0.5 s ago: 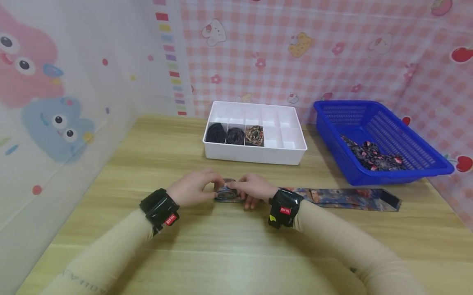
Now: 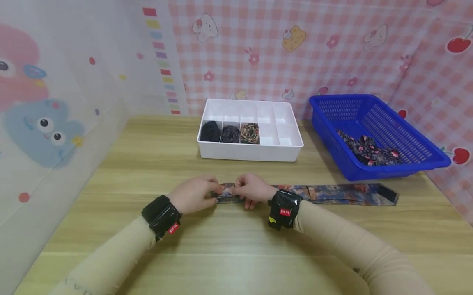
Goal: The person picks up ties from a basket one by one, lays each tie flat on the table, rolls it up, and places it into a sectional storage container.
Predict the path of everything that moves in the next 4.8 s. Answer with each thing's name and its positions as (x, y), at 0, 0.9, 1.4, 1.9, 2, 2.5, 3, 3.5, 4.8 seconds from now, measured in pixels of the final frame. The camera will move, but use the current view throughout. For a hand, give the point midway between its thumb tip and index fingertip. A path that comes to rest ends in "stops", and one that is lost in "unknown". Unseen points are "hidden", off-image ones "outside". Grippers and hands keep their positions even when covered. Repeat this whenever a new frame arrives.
left hand: (218, 195) (212, 188) (214, 188) (233, 184) (235, 185) (236, 188) (229, 194) (230, 193) (241, 184)
right hand: (233, 190) (225, 188) (225, 187) (234, 185) (237, 185) (241, 187) (239, 190) (244, 187) (247, 185)

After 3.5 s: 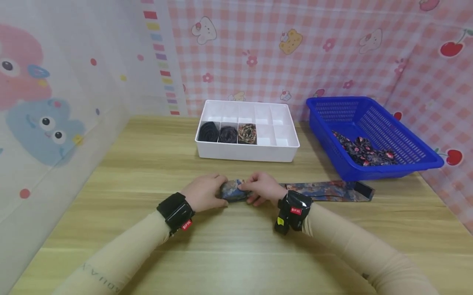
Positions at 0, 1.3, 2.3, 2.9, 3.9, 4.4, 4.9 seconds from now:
blue and orange patterned tie: (296, 188) (293, 189) (301, 188) (242, 188) (261, 190) (250, 187) (258, 185)
left hand: (227, 192) (237, 183) (239, 193) (232, 180) (256, 188) (239, 180) (249, 175)
right hand: (241, 186) (244, 184) (254, 187) (244, 182) (264, 184) (258, 184) (265, 179)

